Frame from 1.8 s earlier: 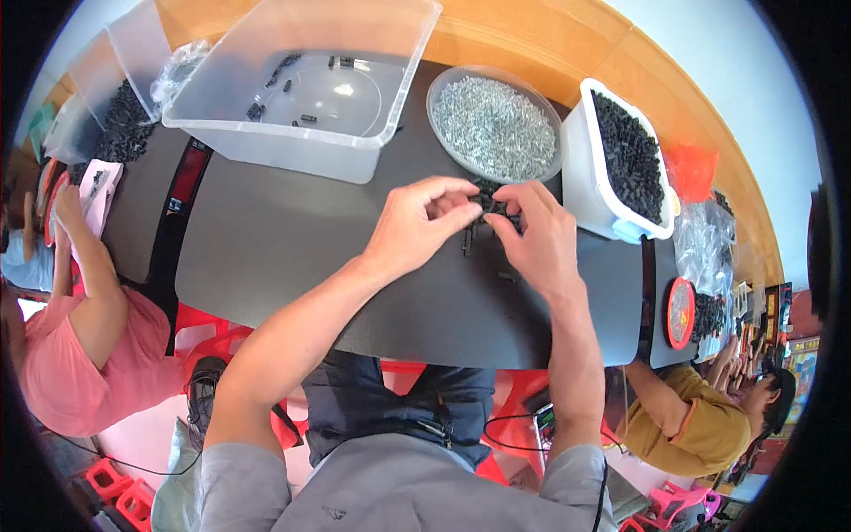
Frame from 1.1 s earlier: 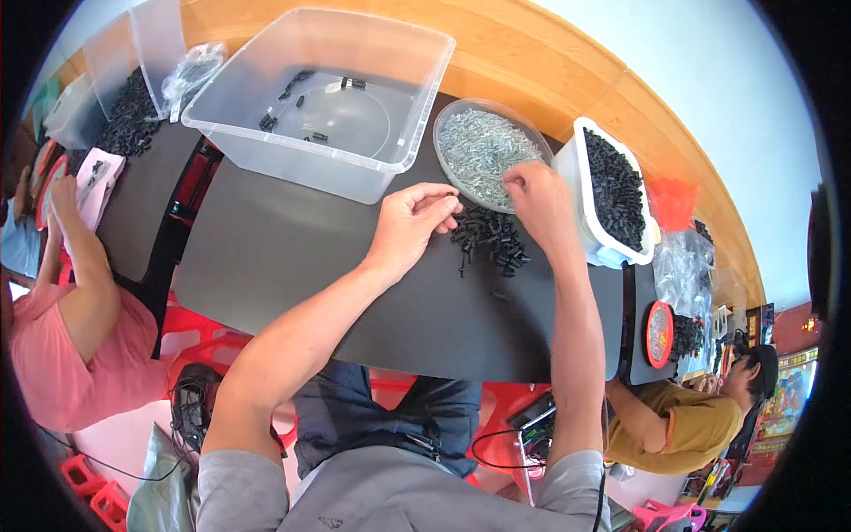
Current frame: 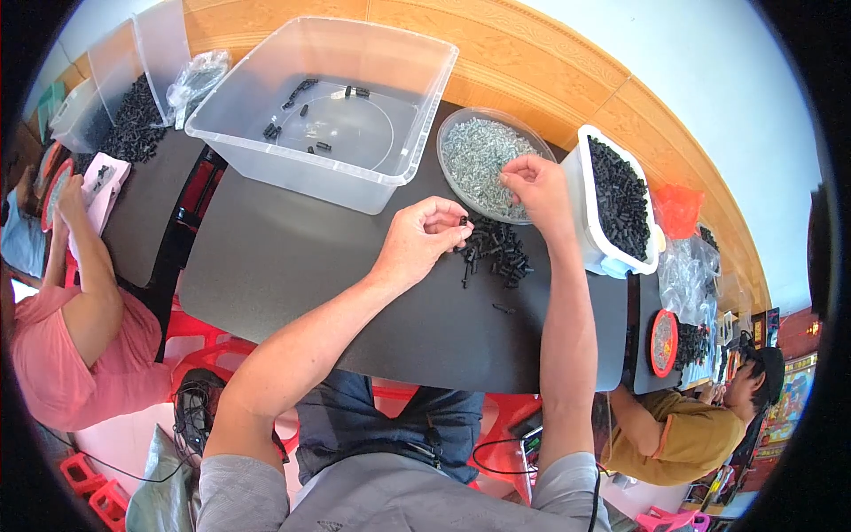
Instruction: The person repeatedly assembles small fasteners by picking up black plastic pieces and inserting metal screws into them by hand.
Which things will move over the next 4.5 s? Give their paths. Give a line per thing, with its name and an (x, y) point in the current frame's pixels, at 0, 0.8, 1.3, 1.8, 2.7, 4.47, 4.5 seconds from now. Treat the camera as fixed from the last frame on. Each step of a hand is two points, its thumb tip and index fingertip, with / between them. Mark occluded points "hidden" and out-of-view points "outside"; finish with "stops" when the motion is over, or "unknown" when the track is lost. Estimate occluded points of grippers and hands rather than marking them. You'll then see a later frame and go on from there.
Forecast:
black plastic sleeve piece: (464, 221) (467, 223) (464, 216) (467, 220) (485, 245) (478, 246) (478, 246)
small silver screw: (501, 174) (467, 214) hidden hidden hidden hidden hidden
black plastic insert piece: hidden hidden hidden (497, 264) (495, 241) (484, 243) (485, 242)
left hand: (466, 230)/(464, 219) (465, 227)/(465, 213) (464, 220)/(464, 210) (466, 226)/(465, 214) (477, 250)/(480, 238) stops
right hand: (504, 174)/(502, 170) (478, 212)/(474, 211) (507, 218)/(505, 213) (498, 275)/(502, 260) (503, 244)/(494, 231) (491, 243)/(486, 232) (491, 243)/(485, 232)

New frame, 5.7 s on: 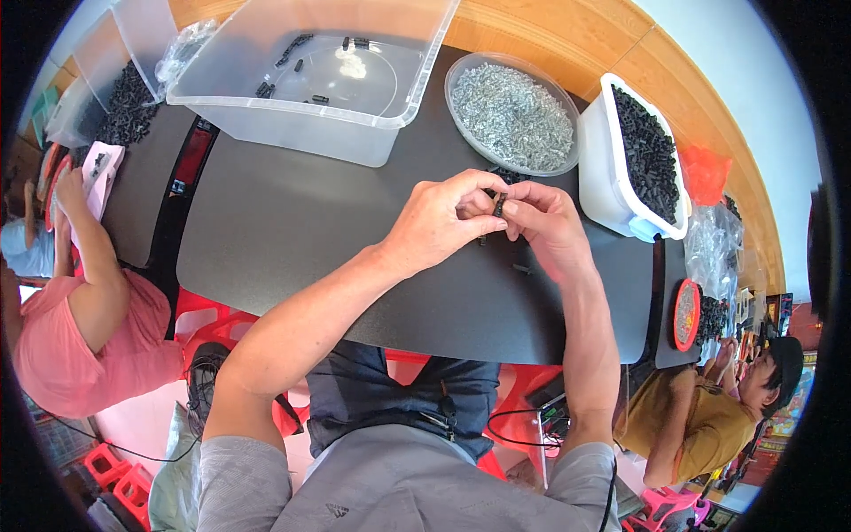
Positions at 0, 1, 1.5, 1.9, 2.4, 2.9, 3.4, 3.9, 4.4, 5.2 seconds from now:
black plastic sleeve piece: (499, 205) (491, 210) (487, 204) (492, 208) (332, 60) stops
black plastic sleeve piece: hidden hidden hidden hidden hidden (496, 196) (490, 183) (482, 170) stops
small silver screw: hidden hidden hidden hidden hidden hidden hidden hidden (519, 146) (492, 172)
left hand: (498, 223)/(500, 188) (496, 228)/(496, 195) (490, 217)/(492, 189) (491, 222)/(493, 195) (447, 159)/(451, 139) (461, 160)/(458, 152) (486, 187)/(487, 167) (478, 181)/(479, 166) stops
right hand: (507, 202)/(497, 198) (497, 214)/(486, 211) (503, 202)/(488, 205) (494, 209)/(491, 217) (462, 40)/(460, 40) (499, 205)/(505, 192) (500, 196)/(498, 183) (541, 147)/(533, 136) (525, 147)/(522, 146) (500, 170)/(495, 168)

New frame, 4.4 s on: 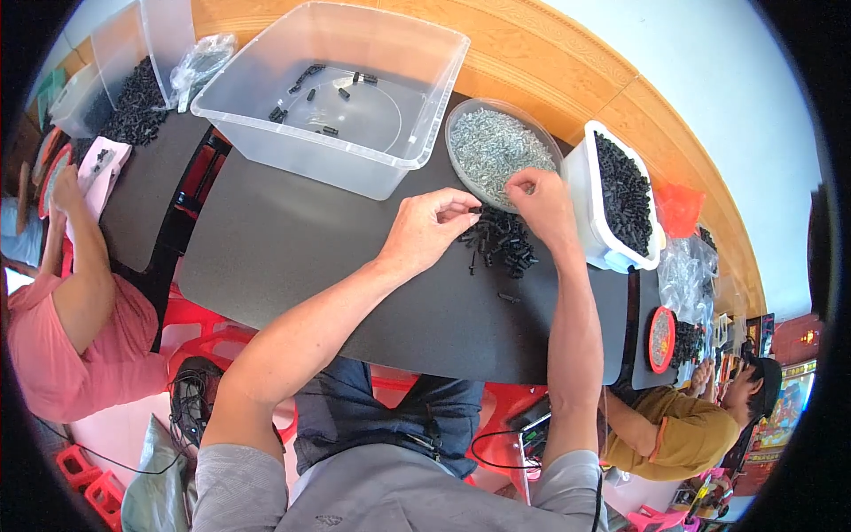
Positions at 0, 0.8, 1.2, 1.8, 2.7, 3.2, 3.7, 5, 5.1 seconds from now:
black plastic sleeve piece: (475, 210) (477, 213) (478, 213) (470, 204) (462, 195) (467, 201) (477, 220) (485, 227) (485, 228)
small silver screw: (508, 188) (485, 211) (483, 210) hidden hidden hidden hidden hidden hidden
black plastic insert piece: hidden hidden hidden hidden hidden (476, 243) (500, 220) (491, 224) (491, 224)
left hand: (472, 217)/(473, 205) (473, 219)/(474, 206) (474, 223)/(473, 208) (471, 213)/(468, 202) (463, 204)/(461, 194) (468, 209)/(466, 197) (476, 227)/(473, 214) (478, 233)/(479, 220) (478, 234)/(479, 220)
right hand: (514, 188)/(511, 187) (492, 209)/(487, 207) (490, 211)/(487, 208) (533, 237)/(528, 230) (504, 234)/(502, 230) (474, 249)/(480, 238) (512, 220)/(503, 209) (500, 226)/(496, 216) (499, 227)/(496, 218)

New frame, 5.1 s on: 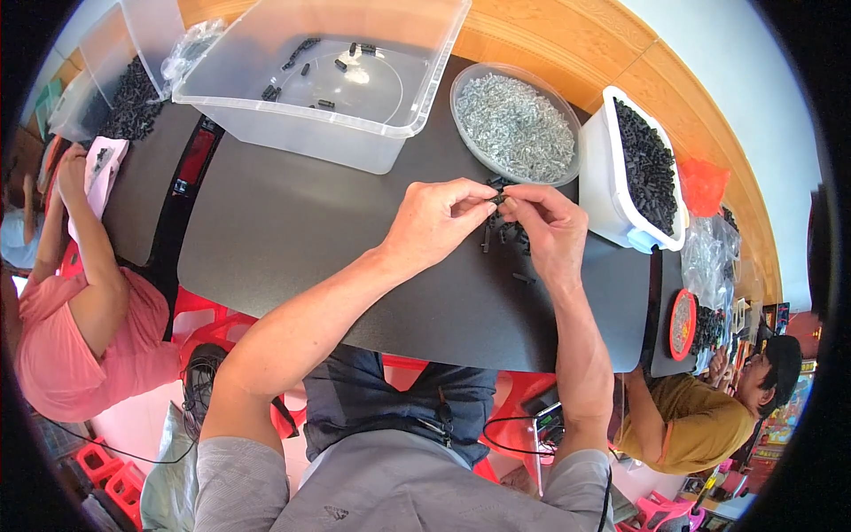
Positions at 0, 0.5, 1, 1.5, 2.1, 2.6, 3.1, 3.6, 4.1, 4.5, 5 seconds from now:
black plastic insert piece: (503, 197) (502, 198) (499, 200) (497, 203) (493, 199) (493, 206) (489, 208) (486, 210) (496, 204) stops
left hand: (488, 207)/(489, 193) (491, 215)/(496, 189) (493, 226)/(502, 189) (495, 229)/(503, 192) (492, 226)/(498, 191) (492, 228)/(497, 195) (488, 226)/(494, 196) (488, 224)/(491, 198) (492, 222)/(501, 191) (482, 198)/(491, 187) (480, 205)/(491, 193)
right hand: (512, 199)/(508, 190) (511, 206)/(507, 191) (509, 204)/(498, 207) (504, 205)/(495, 210) (505, 201)/(491, 208) (499, 207)/(489, 211) (500, 208)/(486, 214) (493, 216)/(484, 212) (499, 211)/(490, 207) (508, 203)/(493, 203) (507, 206)/(492, 208)

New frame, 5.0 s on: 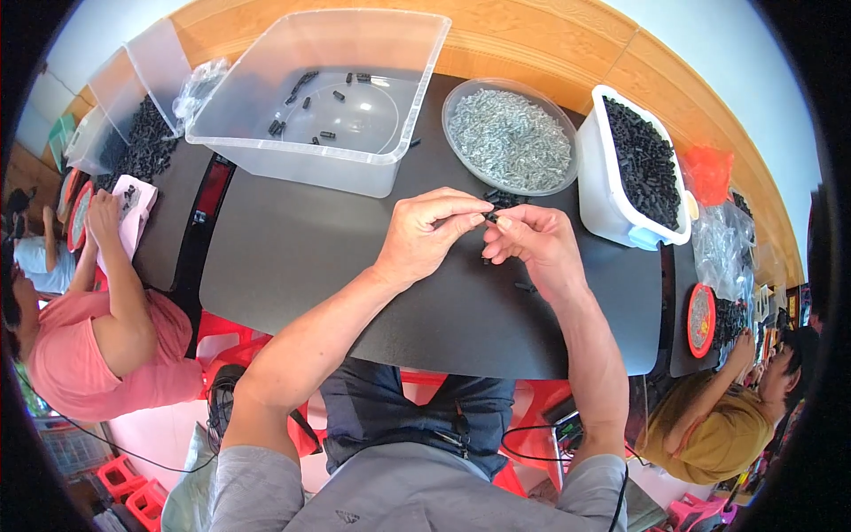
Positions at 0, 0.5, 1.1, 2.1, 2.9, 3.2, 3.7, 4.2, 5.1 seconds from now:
black plastic sleeve piece: (491, 217) (490, 222) (487, 224) (486, 226) (330, 135) stops
black plastic sleeve piece: (415, 144) (415, 144) (415, 144) hidden hidden hidden (473, 163) (478, 195) (470, 186)
left hand: (476, 219)/(486, 206) (475, 220)/(485, 208) (489, 236)/(490, 202) (489, 241)/(489, 211) (454, 215)/(468, 219) (459, 218)/(469, 226) (464, 198)/(461, 169) (480, 208)/(477, 184) (470, 195)/(466, 182)
right hand: (502, 217)/(489, 221) (504, 224)/(487, 230) (498, 223)/(483, 223) (495, 225)/(481, 225) (450, 120)/(451, 120) (436, 155)/(428, 143) (481, 166)/(475, 151) (491, 196)/(489, 187) (507, 155)/(509, 151)

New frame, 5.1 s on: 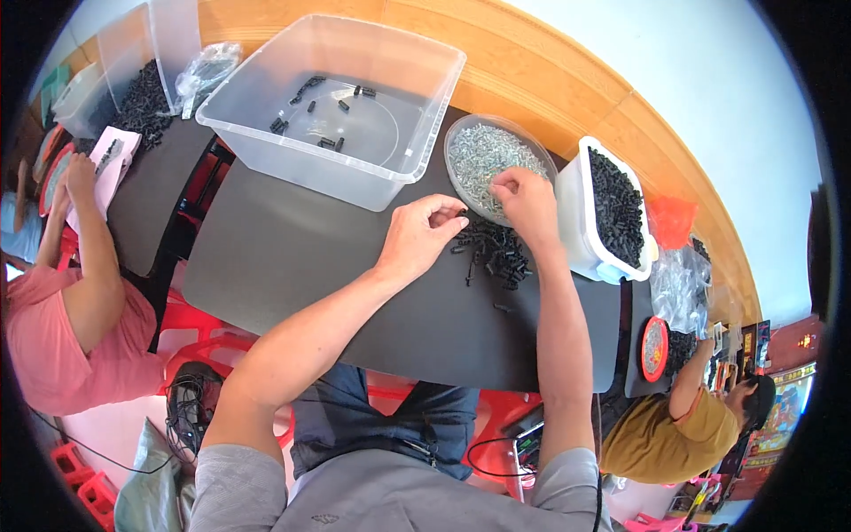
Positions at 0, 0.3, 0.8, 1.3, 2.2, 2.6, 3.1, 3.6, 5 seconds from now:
black plastic sleeve piece: (463, 213) (465, 216) (471, 223) (467, 214) (462, 210) (466, 225) (454, 201) (463, 213) (478, 240)
small silver screw: hidden (507, 185) (478, 216) hidden hidden hidden hidden hidden hidden
left hand: (462, 222)/(459, 209) (466, 225)/(463, 213) (469, 231)/(468, 215) (464, 222)/(462, 212) (461, 219)/(459, 208) (464, 233)/(465, 221) (456, 209)/(452, 201) (462, 222)/(461, 211) (477, 249)/(479, 232)
right hand: (497, 189)/(499, 185) (511, 189)/(511, 184) (487, 221)/(484, 213) (521, 218)/(520, 209) (511, 274)/(512, 271) (510, 262)/(511, 256) (503, 247)/(504, 238) (479, 249)/(481, 240) (495, 241)/(493, 226)

